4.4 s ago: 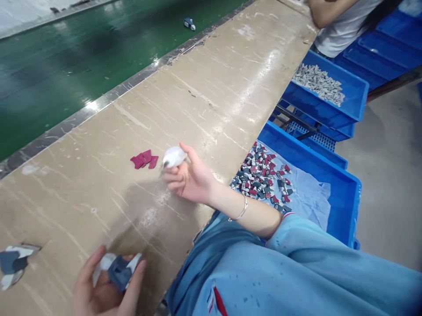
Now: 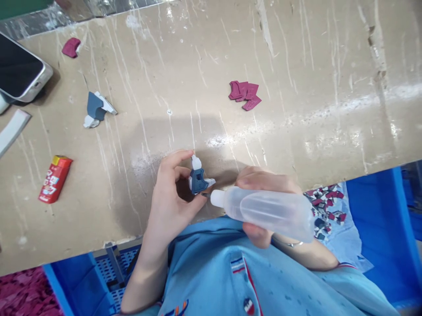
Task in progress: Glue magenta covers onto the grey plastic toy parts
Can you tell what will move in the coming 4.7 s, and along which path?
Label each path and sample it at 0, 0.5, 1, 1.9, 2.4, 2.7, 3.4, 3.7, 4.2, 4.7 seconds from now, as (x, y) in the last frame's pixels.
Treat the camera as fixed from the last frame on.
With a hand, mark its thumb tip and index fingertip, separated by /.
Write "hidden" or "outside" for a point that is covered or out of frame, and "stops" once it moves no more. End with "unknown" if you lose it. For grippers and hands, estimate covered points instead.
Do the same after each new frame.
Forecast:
translucent glue bottle with needle tip: (265, 211) (267, 189) (295, 153) (369, 98) stops
grey and white plastic toy part: (198, 179) (198, 179) (195, 180) (191, 181) (195, 179) (196, 179) (183, 188) (186, 183) (189, 179) (182, 177)
magenta plastic cover: (252, 104) (252, 104) (252, 104) (247, 102) (240, 93) (239, 97) (189, 169) (207, 166) (188, 183) (184, 182)
magenta plastic cover: (251, 90) (251, 90) (251, 90) (251, 90) (250, 101) (250, 105) stops
right hand: (241, 230)/(238, 190) (243, 203)/(240, 165) (329, 143)/(275, 141) (246, 96)/(237, 95) (247, 94)/(239, 101) (242, 94)/(236, 84) (205, 190)/(184, 181) (215, 182)/(200, 184) (197, 194)/(187, 196) (189, 189)/(183, 196)

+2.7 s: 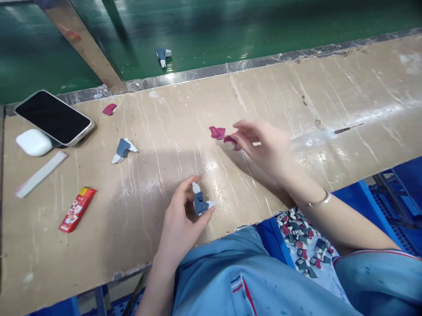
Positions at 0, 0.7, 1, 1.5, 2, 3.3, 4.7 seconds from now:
grey and white plastic toy part: (200, 202) (193, 208) (194, 205) (196, 202) (192, 200) (210, 206) (203, 209)
magenta plastic cover: (229, 140) (198, 192) (212, 189) (198, 204) (194, 203) (212, 214) (203, 215)
left hand: (207, 206)/(195, 178) (213, 217)/(190, 179) (210, 211)/(194, 178) (203, 208)/(196, 182) (201, 215)/(193, 181) (205, 212)/(208, 203) (205, 212)/(199, 210)
right hand: (231, 138)/(226, 132) (211, 210)/(195, 203) (218, 203)/(207, 204) (205, 213)/(197, 215) (197, 210)/(194, 216) (207, 217)/(204, 180) (213, 239)/(204, 200)

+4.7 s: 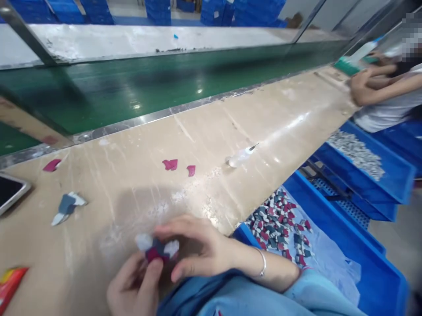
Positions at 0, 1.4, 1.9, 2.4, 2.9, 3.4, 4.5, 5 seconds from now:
grey toy part with magenta cover: hidden hidden hidden (294, 205) (225, 239) (211, 238) (275, 216) hidden
right hand: (162, 281)/(148, 241) (266, 202)/(262, 204) (261, 193)/(264, 189) (270, 201)/(279, 196) (230, 248)/(222, 221) (218, 246)/(220, 239) (265, 211)/(267, 212) (268, 191)/(272, 188)

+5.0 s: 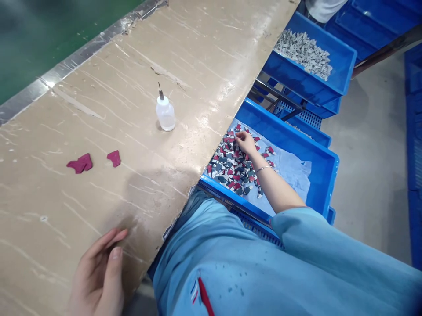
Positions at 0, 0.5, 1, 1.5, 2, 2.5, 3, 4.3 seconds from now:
grey toy part with magenta cover: hidden (228, 145) (170, 211) (103, 278) (91, 290) (94, 276) (78, 281) (87, 272)
left hand: (121, 241)/(114, 232) (120, 242)/(116, 233) (201, 271)/(168, 211) (116, 279)/(98, 261) (103, 286)/(101, 261) (108, 274)/(96, 255) (75, 294)/(84, 270) (72, 298)/(46, 304)
right hand: (230, 137)/(233, 133) (222, 145)/(226, 142) (175, 234)/(153, 218) (105, 298)/(68, 279) (86, 307)/(93, 280) (87, 291)/(91, 260) (84, 293)/(71, 268) (78, 275)/(80, 273)

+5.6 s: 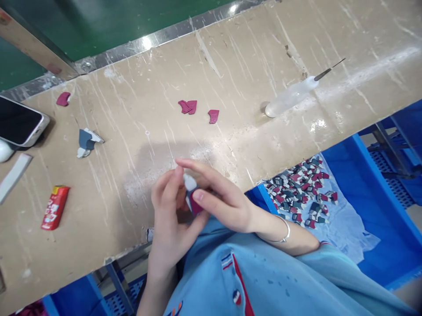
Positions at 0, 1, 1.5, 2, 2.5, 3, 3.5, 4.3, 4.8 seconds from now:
grey toy part with magenta cover: (193, 197) (180, 188) (180, 188) (178, 183) (172, 185) (177, 185) (174, 185) stops
left hand: (207, 205)/(180, 171) (180, 190)/(180, 162) (182, 189)/(180, 163) (188, 185)/(173, 163) (197, 192)/(159, 164) (182, 188)/(169, 166) (177, 188)/(173, 171) (173, 185)/(174, 169) (167, 189)/(173, 179)
right hand: (189, 198)/(168, 173) (177, 187)/(178, 188) (178, 180)/(183, 189) (179, 173)/(180, 182) (178, 200)/(177, 190) (183, 190)/(180, 186) (183, 193)/(180, 188) (183, 194)/(181, 186) (182, 199)/(179, 191)

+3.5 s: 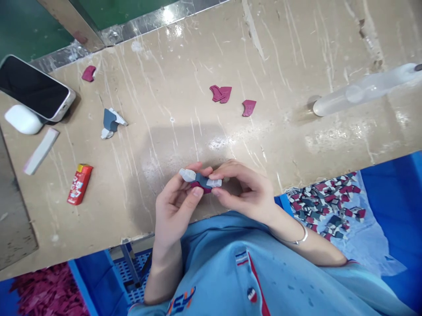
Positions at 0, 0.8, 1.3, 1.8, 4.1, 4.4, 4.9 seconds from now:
translucent glue bottle with needle tip: (363, 91) (363, 91) (363, 91) (363, 91) (349, 95) (328, 100) (245, 153)
grey and white plastic toy part: (111, 121) (111, 121) (111, 121) (111, 121) (111, 121) (113, 121) (185, 184)
left hand: (204, 184)/(201, 166) (202, 181)/(201, 163) (195, 185)/(200, 174) (205, 184)/(196, 154) unknown
right hand: (208, 190)/(207, 185) (209, 191)/(207, 183) (209, 197)/(206, 189) (215, 183)/(208, 170) (343, 83)/(331, 82) (342, 87)/(318, 99) (261, 150)/(223, 148)

